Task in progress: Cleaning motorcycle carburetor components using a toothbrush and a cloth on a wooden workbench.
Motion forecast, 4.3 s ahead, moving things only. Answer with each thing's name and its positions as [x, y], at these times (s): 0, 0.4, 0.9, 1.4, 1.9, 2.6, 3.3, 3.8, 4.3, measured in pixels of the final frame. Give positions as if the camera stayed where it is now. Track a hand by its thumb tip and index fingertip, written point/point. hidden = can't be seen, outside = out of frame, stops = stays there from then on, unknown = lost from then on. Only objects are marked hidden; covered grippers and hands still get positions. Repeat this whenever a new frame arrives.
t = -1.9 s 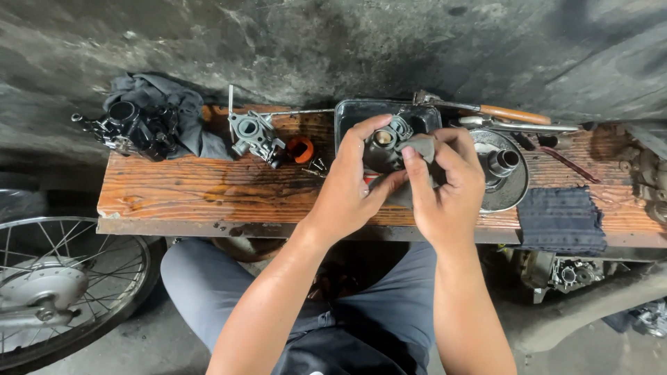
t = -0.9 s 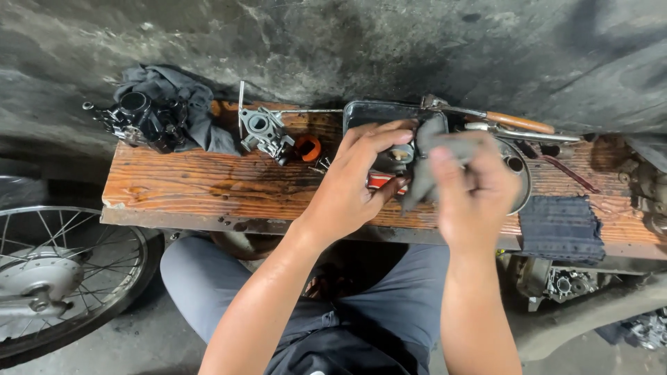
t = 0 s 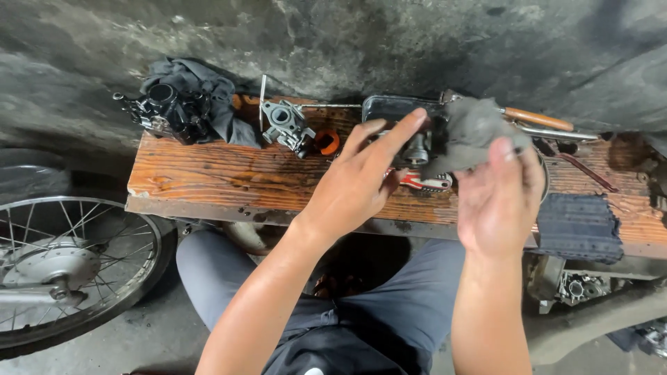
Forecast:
grey metal carburetor float bowl: [415, 144] [418, 154] [399, 161] [412, 165] [387, 141] [399, 127] [388, 129] [425, 150] [413, 156]
small grey wiping cloth: [471, 133] [444, 164] [444, 160] [451, 177] [478, 145] [420, 146] [398, 177] [414, 192] [376, 148]
left hand: [389, 168]/[412, 120] [402, 183]/[422, 127] [403, 187]/[407, 135] [422, 195]/[416, 134] [398, 172]/[383, 128] [413, 151]/[396, 109] [397, 153]/[385, 103] [427, 190]/[420, 129] [392, 120]/[379, 125]
right hand: [501, 144]/[488, 134] [441, 148]/[439, 165] [425, 167]/[451, 159] [489, 131]/[462, 132] [542, 157]/[529, 134] [395, 173]/[396, 174] [395, 194]/[408, 196] [440, 140]/[424, 112] [443, 144]/[416, 112]

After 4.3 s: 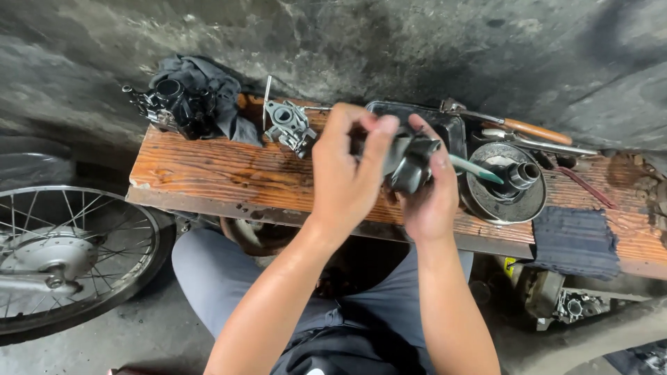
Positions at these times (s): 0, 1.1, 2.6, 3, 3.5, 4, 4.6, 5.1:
grey metal carburetor float bowl: [411, 161] [422, 156] [425, 146] [429, 146] [428, 152] [426, 158] [436, 156] [419, 161]
small grey wiping cloth: [373, 149] [384, 172] [394, 161] [392, 164] [379, 167] [400, 148] [386, 174] [378, 153]
left hand: [389, 122]/[377, 127] [403, 170]/[407, 162] [406, 153]/[407, 140] [410, 153]/[424, 141] [405, 161]/[411, 154] [391, 152]/[397, 158] [408, 168]/[418, 158] [398, 143]/[403, 136]
right hand: [440, 150]/[416, 119] [456, 143]/[420, 123] [430, 157]/[439, 121] [444, 157]/[450, 121] [433, 166]/[453, 126] [439, 162]/[442, 127] [432, 170]/[462, 122] [404, 187]/[477, 128]

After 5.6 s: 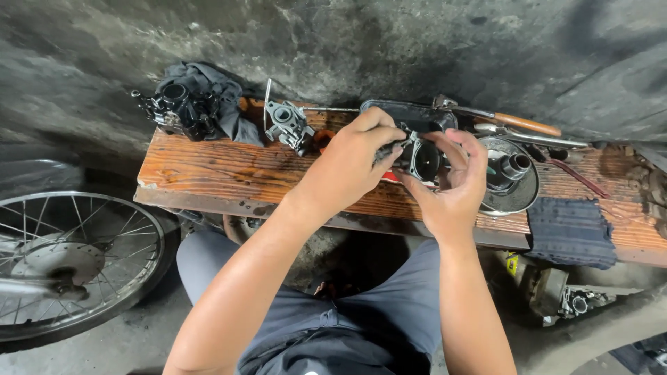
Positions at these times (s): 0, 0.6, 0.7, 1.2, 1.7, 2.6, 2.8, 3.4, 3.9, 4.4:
grey metal carburetor float bowl: [422, 158] [404, 167] [406, 166] [411, 149] [407, 157] [405, 163] [401, 163] [407, 163] [411, 165] [424, 162]
small grey wiping cloth: [387, 151] [375, 160] [367, 154] [385, 181] [381, 186] [381, 181] [378, 180] [362, 170] [384, 180] [381, 183]
left hand: [396, 151]/[403, 139] [386, 162]/[393, 156] [386, 157]/[393, 147] [406, 175]/[414, 159] [391, 186]/[393, 167] [392, 181]/[392, 166] [394, 176]/[390, 167] [378, 166]/[380, 153] [393, 178]/[402, 166] [400, 180]/[415, 174]
right hand: [394, 170]/[453, 129] [384, 179]/[427, 152] [387, 180]/[434, 148] [396, 169]/[427, 140] [389, 184]/[423, 156] [384, 175]/[420, 156] [381, 179]/[420, 158] [384, 177]/[435, 156] [387, 175]/[429, 153] [397, 174]/[445, 156]

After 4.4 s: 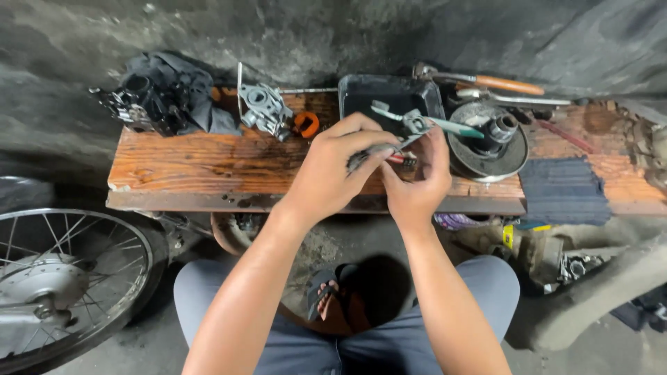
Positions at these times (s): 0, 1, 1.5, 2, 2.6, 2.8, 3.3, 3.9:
grey metal carburetor float bowl: [410, 132] [417, 145] [422, 136] [429, 112] [419, 112] [421, 113] [428, 105] [442, 112]
small grey wiping cloth: [367, 156] [387, 129] [394, 138] [384, 116] [380, 114] [388, 116] [407, 130] [401, 120]
left hand: [386, 151]/[401, 142] [406, 124]/[409, 111] [399, 144]/[401, 132] [389, 104]/[404, 95] [400, 117]/[410, 107] [403, 116]/[412, 110] [434, 139]/[435, 120] [416, 122]/[409, 116]
right hand: [383, 149]/[430, 123] [442, 145]/[448, 117] [446, 133]/[448, 117] [425, 124]/[474, 74] [420, 123]/[432, 108] [423, 122]/[435, 108] [434, 123]/[444, 105] [446, 130]/[458, 124]

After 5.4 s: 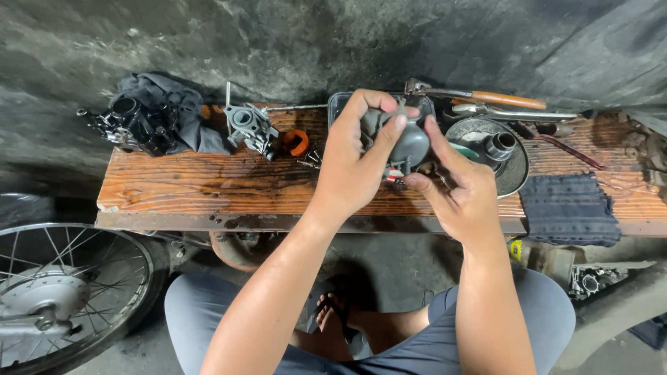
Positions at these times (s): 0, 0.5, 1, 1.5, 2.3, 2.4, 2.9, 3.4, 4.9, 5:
grey metal carburetor float bowl: [410, 143] [419, 132] [428, 131] [433, 132] [430, 128] [427, 139] [417, 144] [409, 151] [424, 154] [401, 162]
small grey wiping cloth: [376, 125] [374, 117] [386, 131] [384, 127] [414, 142] [413, 135] [381, 128] [406, 143] [387, 181] [375, 188]
left hand: [402, 118]/[399, 110] [390, 112]/[392, 106] [396, 145]/[394, 137] [393, 142]/[391, 135] [404, 156]/[424, 153] [402, 149]/[430, 141] [391, 129]/[394, 114] [409, 161]/[411, 161] [384, 155]/[401, 131] [422, 183]/[409, 130]
right hand: [412, 179]/[433, 130] [417, 165]/[428, 128] [421, 159]/[438, 127] [425, 161]/[441, 131] [415, 173]/[440, 130] [407, 180]/[426, 144] [405, 176]/[429, 144] [401, 175]/[421, 146] [413, 164]/[439, 155] [404, 170]/[420, 162]

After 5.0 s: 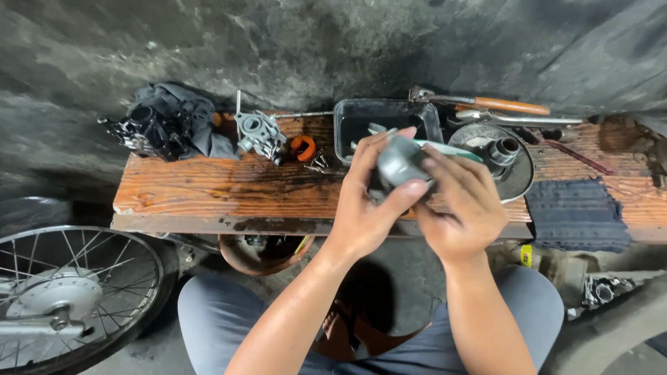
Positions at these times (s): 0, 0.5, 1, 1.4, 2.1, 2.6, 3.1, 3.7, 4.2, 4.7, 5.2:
grey metal carburetor float bowl: [403, 165] [383, 186] [372, 190] [361, 183] [369, 189] [364, 184] [353, 177] [356, 177] [351, 170] [356, 171] [360, 170]
small grey wiping cloth: [377, 190] [401, 226] [452, 178] [393, 186] [405, 198] [395, 202] [443, 177] [426, 201] [373, 220] [386, 195] [374, 194]
left hand: [423, 184]/[411, 133] [376, 202]/[410, 172] [363, 203]/[397, 167] [361, 180]/[382, 163] [388, 203]/[386, 164] [369, 181]/[383, 163] [316, 159]/[361, 124] [321, 160]/[356, 144] [317, 160]/[345, 141] [326, 155]/[350, 142] [337, 164]/[367, 150]
right hand: [407, 173]/[422, 165] [379, 213]/[400, 176] [437, 204]/[470, 199] [384, 207]/[375, 186] [386, 199]/[378, 195] [382, 190]/[376, 192] [459, 189]/[459, 186] [434, 203]/[432, 205] [362, 221]/[370, 210] [384, 197]/[385, 187] [363, 204]/[366, 192]

